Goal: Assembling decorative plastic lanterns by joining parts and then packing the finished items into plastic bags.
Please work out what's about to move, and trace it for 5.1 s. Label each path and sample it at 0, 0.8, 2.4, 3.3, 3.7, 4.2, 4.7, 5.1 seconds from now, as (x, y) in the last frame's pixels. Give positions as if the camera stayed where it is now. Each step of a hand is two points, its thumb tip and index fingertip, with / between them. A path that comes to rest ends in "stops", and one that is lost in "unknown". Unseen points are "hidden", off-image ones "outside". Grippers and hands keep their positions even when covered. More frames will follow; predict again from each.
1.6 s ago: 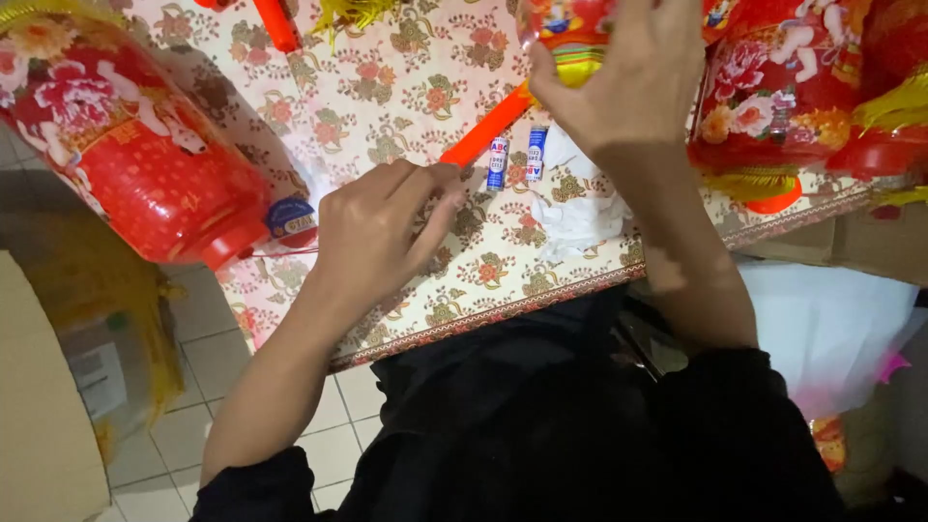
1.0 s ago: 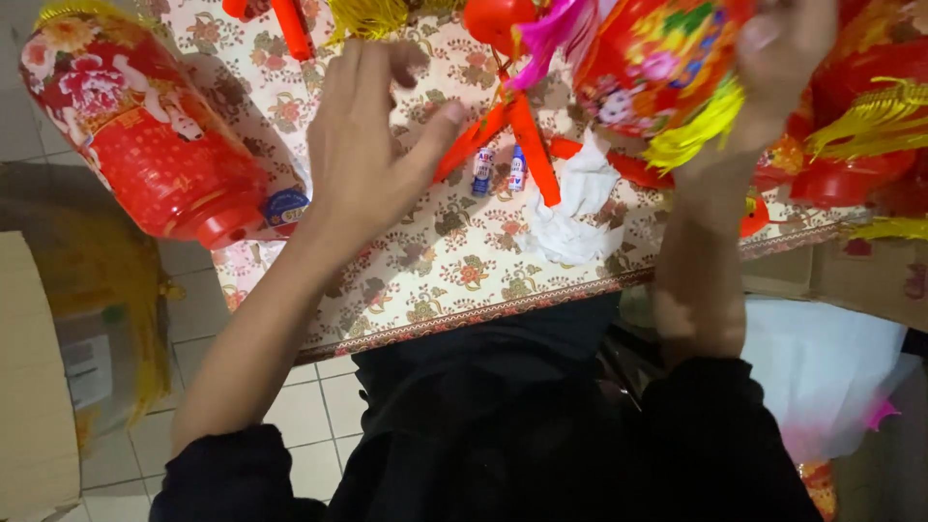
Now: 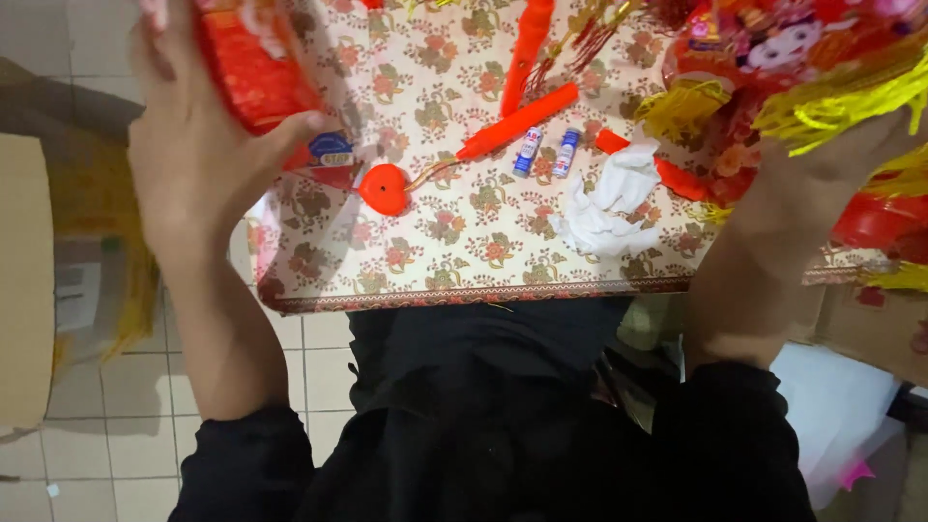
small red lantern with pink roof and gold fringe: (798, 79) (773, 56) (822, 38) (627, 54) (671, 46) stops
orange-red lantern handle tube: (563, 70) (543, 54) outside (480, 90) (483, 103) (490, 122) (489, 109) (490, 108)
orange-red handle cap: (573, 17) (565, 3) hidden (528, 80) (543, 106) (550, 121) (556, 109) (549, 114)
large red lantern with flower and child print: (254, 61) (284, 25) (277, 18) stops
left hand: (334, 110)/outside (283, 24)/outside (454, 15)/outside (484, 101)/(482, 69) (516, 107)/(506, 80) (501, 137)/(491, 98) (500, 124)/(492, 72) (514, 130)/(486, 84)

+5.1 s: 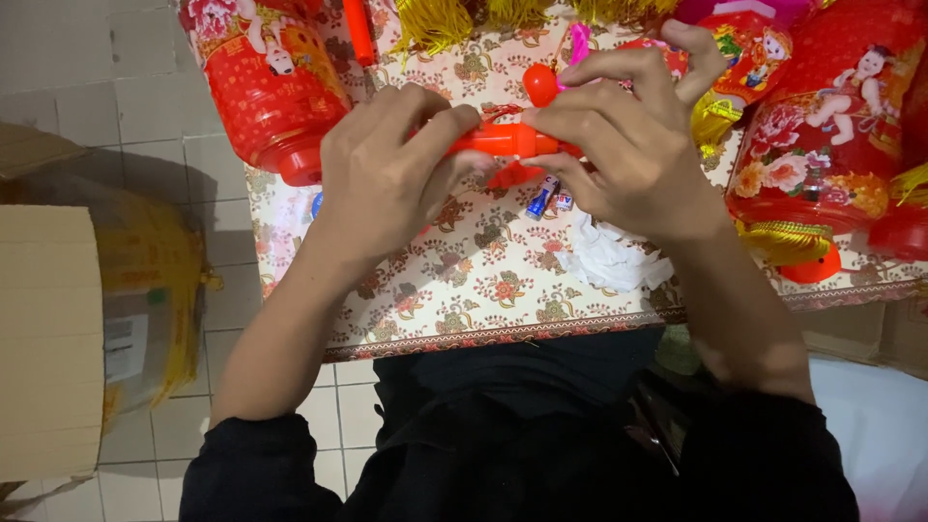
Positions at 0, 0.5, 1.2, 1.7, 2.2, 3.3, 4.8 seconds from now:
orange-red lantern handle tube: (476, 141) (467, 144) (464, 164) (443, 133) (473, 181) (451, 138) (487, 178)
orange-red handle cap: (538, 141) (533, 151) (539, 117) (534, 60) (531, 40) hidden hidden
left hand: (499, 162)/(469, 118) (500, 152)/(479, 119) (463, 184)/(498, 155) (455, 145)/(475, 115) (518, 212)/(503, 162) (485, 144)/(464, 132) (517, 192)/(493, 186)
right hand: (521, 128)/(530, 120) (496, 162)/(523, 138) (534, 105)/(531, 96) (518, 102)/(518, 93) (515, 96)/(518, 97) (522, 155)/(525, 144) (551, 210)/(582, 200)

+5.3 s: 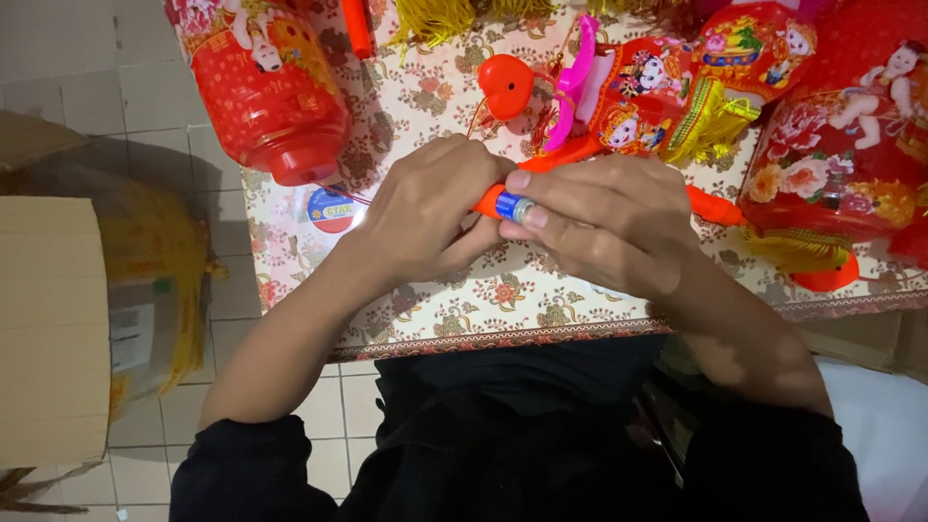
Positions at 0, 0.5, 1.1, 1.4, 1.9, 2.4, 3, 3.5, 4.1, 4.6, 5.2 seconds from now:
orange-red lantern handle tube: (486, 202) (456, 179) (463, 170) (472, 177) (471, 181) (474, 182) (486, 192) (452, 202) (396, 158) (457, 155) (440, 140)
orange-red handle cap: hidden hidden hidden hidden hidden hidden hidden (476, 170) (476, 170) (487, 159) (500, 145)
blue and white AA battery: (567, 200) (567, 200) (581, 171) (577, 168) (569, 162) (560, 155) (507, 202) (465, 212) (397, 161) (471, 154) (454, 135)
left hand: (514, 199)/(503, 197) (485, 170)/(462, 191) (481, 169)/(479, 179) (485, 175)/(479, 185) (482, 189)/(487, 182) (478, 178)/(478, 183) (500, 185)/(487, 191) (491, 213)/(455, 209) (423, 152)/(431, 172) (487, 163)/(447, 163) (469, 146)/(448, 164)
right hand: (495, 225)/(522, 213) (556, 163)/(552, 173) (585, 219)/(576, 199) (568, 212)/(578, 198) (570, 212)/(572, 201) (545, 172)/(568, 149) (498, 225)/(516, 212) (534, 235)/(517, 206) (559, 121)/(545, 130) (498, 213)/(519, 196) (494, 154)/(495, 123)

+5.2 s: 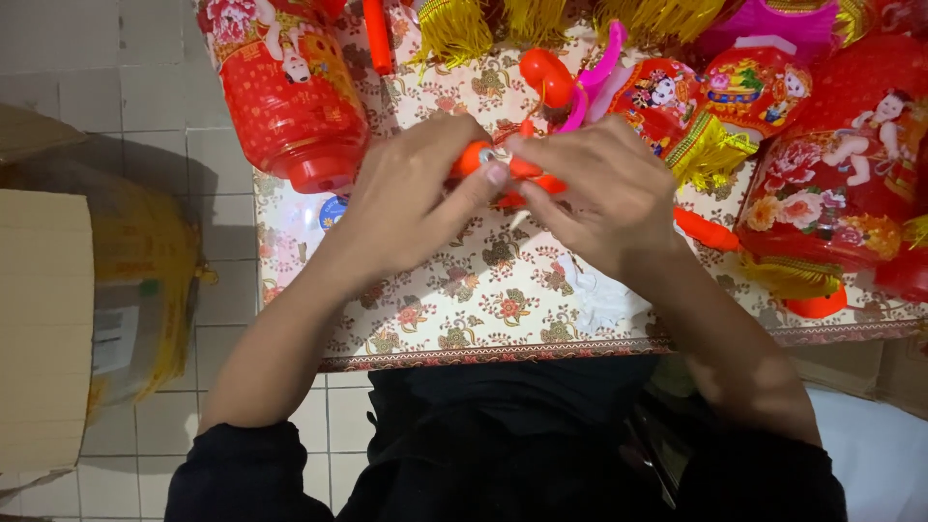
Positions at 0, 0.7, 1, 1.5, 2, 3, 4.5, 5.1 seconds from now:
orange-red lantern handle tube: (467, 160) (482, 169) (500, 166) (504, 165) (490, 150) (509, 155) (509, 174) (514, 170)
orange-red handle cap: (528, 168) (536, 165) (542, 158) (543, 157) (545, 142) (568, 153) (559, 171) (568, 166)
blue and white AA battery: (489, 157) (507, 162) hidden hidden hidden hidden hidden hidden
left hand: (498, 167)/(470, 183) (517, 188)/(509, 157) (490, 182)/(518, 125) (501, 173)/(520, 146) (516, 182)/(483, 147) (514, 174)/(513, 124) (510, 178)/(523, 137) (535, 205)/(520, 142)
right hand: (513, 176)/(519, 146) (529, 151)/(534, 139) (528, 155)/(527, 128) (531, 159)/(526, 149) (530, 158)/(535, 135) (557, 171)/(548, 133) (543, 187)/(546, 153) (532, 186)/(541, 151)

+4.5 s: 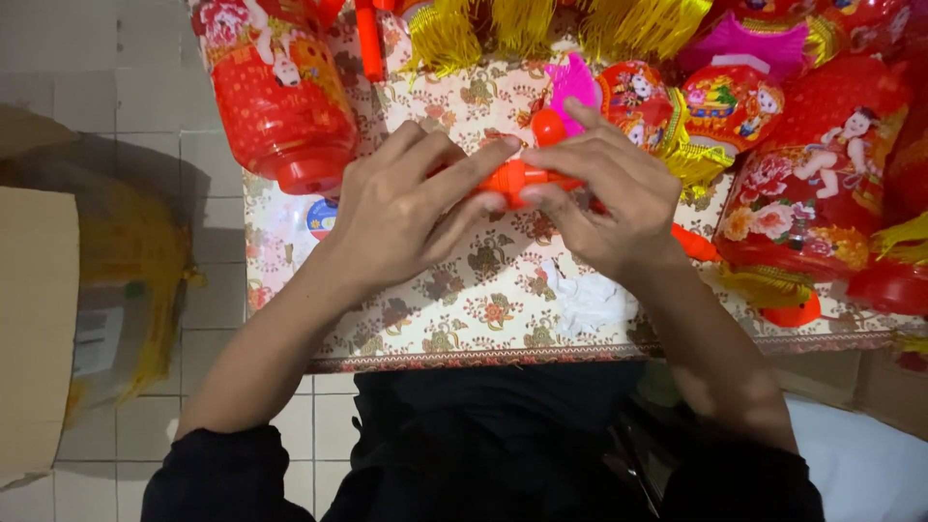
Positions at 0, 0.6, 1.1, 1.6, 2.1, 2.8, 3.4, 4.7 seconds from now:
orange-red lantern handle tube: (489, 183) (493, 180) (485, 183) (477, 177) (477, 167) (461, 183) (458, 177) (461, 191)
left hand: (490, 187)/(503, 148) (514, 213)/(500, 153) (498, 213)/(498, 160) (489, 186)/(493, 142) (495, 189)/(486, 151) (468, 187)/(491, 156) (447, 157)/(476, 171) (494, 218)/(490, 165)
right hand: (520, 196)/(524, 163) (510, 195)/(520, 162) (499, 206)/(508, 176) (509, 192)/(516, 157) (528, 184)/(534, 153) (525, 186)/(528, 168) (541, 172)/(547, 174) (522, 202)/(524, 172)

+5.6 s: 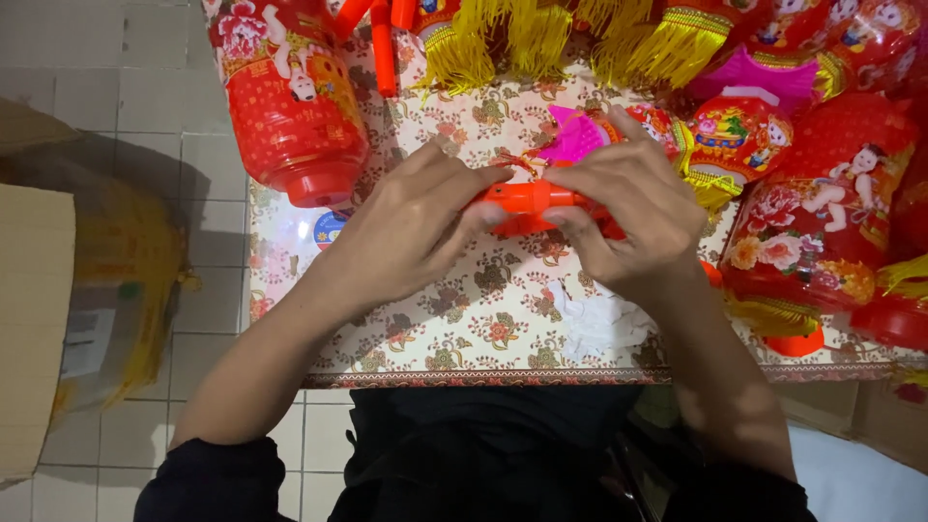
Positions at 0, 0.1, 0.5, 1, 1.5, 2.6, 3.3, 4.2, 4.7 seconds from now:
small red lantern with pink roof and gold fringe: (645, 135) (645, 135) (645, 135) (645, 135) (645, 135) (645, 135) (622, 178) (579, 168) (586, 170)
orange-red lantern handle tube: (500, 199) (504, 195) (483, 200) (482, 183) (487, 192) (501, 168) (449, 135) (434, 127) (424, 114)
orange-red handle cap: (554, 197) (556, 194) (551, 196) (549, 196) (552, 193) (546, 143) (486, 81) (458, 70) (444, 64)
left hand: (497, 213)/(503, 180) (491, 199)/(504, 179) (508, 231)/(497, 163) (507, 211)/(481, 170) (475, 181)/(475, 181) (487, 184)/(505, 146) (444, 151)/(476, 95) (424, 151)/(440, 81) (413, 140)/(438, 80)
right hand: (543, 213)/(551, 176) (547, 213)/(554, 177) (550, 210)/(552, 177) (542, 212)/(552, 183) (539, 214)/(552, 179) (658, 156)/(631, 103) (605, 226)/(591, 110) (591, 186)/(610, 106) (601, 186)/(611, 102)

